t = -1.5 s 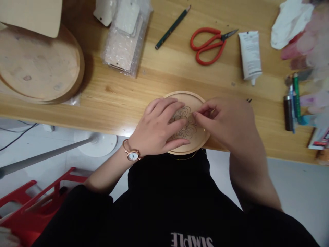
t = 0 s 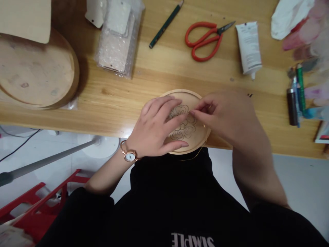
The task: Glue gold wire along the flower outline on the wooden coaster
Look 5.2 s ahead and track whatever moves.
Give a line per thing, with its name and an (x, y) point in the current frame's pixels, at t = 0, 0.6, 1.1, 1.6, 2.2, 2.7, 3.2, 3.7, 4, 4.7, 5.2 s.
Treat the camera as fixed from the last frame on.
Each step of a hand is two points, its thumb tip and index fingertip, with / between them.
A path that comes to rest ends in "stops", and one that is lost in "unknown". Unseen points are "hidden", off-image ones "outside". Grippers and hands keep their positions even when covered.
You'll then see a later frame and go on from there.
round wooden coaster with flower outline: (184, 121) (183, 122) (183, 122) (183, 122) (182, 122) (182, 122) (183, 123) (185, 127) (190, 127) (193, 124) (192, 125)
thin gold wire: (200, 150) (199, 149) (198, 151) (199, 150) (196, 151) (196, 152) (197, 153) (201, 154) (208, 154) (212, 148) (213, 148)
right hand: (193, 110)/(195, 114) (193, 110)/(195, 115) (195, 112)/(196, 115) (198, 114)/(198, 117) (196, 114)/(197, 118) (196, 113)/(197, 117) (196, 113)/(197, 116) (199, 112)/(200, 115) (200, 108)/(201, 110) (201, 106)/(202, 109) (200, 104)/(202, 107)

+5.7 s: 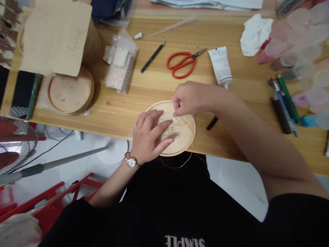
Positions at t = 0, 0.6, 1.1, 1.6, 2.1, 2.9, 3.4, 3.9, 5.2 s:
right hand: (179, 112)/(180, 115) (179, 112)/(181, 115) (179, 112)/(180, 115) (180, 112)/(180, 114) (179, 112)/(180, 114) (178, 113)/(179, 114) (178, 114)/(180, 114) (177, 114)/(180, 114) (175, 115)/(171, 103)

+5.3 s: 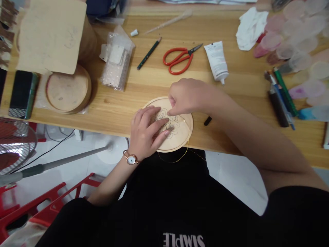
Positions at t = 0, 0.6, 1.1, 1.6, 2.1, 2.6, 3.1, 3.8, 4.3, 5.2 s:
right hand: (172, 112)/(168, 99) (171, 113)/(167, 98) (170, 111)/(178, 110) (171, 110)/(175, 107) (171, 111)/(174, 107) (171, 110)/(175, 107) (171, 110)/(174, 106) (173, 108)/(174, 107) (183, 105)/(182, 105) (182, 112)/(180, 112)

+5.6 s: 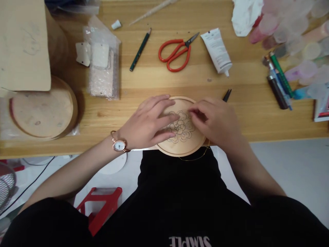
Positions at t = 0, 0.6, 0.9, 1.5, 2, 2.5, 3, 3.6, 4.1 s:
thin gold wire: (207, 149) (212, 144) (211, 143) (213, 140) (208, 140) (208, 140) (208, 140) (209, 133) (209, 134)
black tweezers: (226, 97) (226, 97) (226, 97) (226, 97) (226, 97) (225, 103) (213, 103) (186, 103) (186, 102)
right hand: (191, 112)/(188, 113) (190, 108)/(187, 111) (191, 107)/(186, 112) (192, 107)/(187, 112) (232, 99)/(224, 97) (234, 96)/(231, 98) (202, 117)/(202, 107) (185, 114)/(180, 113) (185, 113)/(179, 112)

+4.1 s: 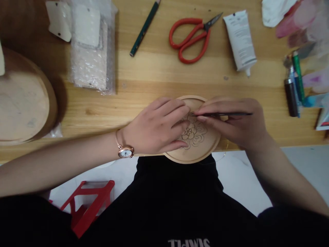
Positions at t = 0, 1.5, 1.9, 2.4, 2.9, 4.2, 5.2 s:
thin gold wire: (227, 145) (224, 148) (221, 155) (211, 163) (205, 165) (205, 167) (200, 171)
black tweezers: (222, 114) (224, 113) (223, 115) (222, 118) (220, 122) (220, 124) (220, 126)
left hand: (189, 145)/(187, 124) (189, 145)/(186, 125) (190, 146)/(185, 125) (189, 147)/(181, 129) (189, 146)/(181, 128) (188, 146)/(181, 128) (188, 146)/(187, 123)

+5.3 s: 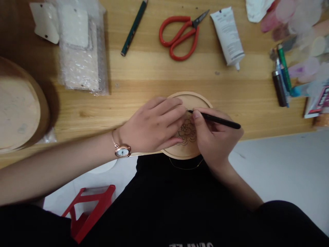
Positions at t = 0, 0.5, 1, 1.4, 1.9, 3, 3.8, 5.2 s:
round wooden coaster with flower outline: (187, 126) (187, 125) (187, 126) (190, 127) (197, 128) (193, 125) stops
thin gold wire: (198, 165) (199, 164) (198, 164) (206, 164) (217, 165) hidden hidden hidden
black tweezers: (214, 119) (214, 119) (220, 119) (231, 108) (241, 96) (213, 118) (211, 124) (215, 123)
left hand: (185, 142)/(182, 120) (186, 146)/(179, 122) (184, 148)/(181, 121) (191, 158)/(185, 121) (212, 160)/(191, 123) (214, 160)/(190, 121) (214, 155)/(192, 120) (213, 153)/(191, 121)
right hand: (197, 112)/(192, 112) (197, 112)/(192, 112) (201, 113)/(199, 111) (209, 104)/(208, 104) (210, 103)/(208, 103) (193, 117)/(188, 118) stops

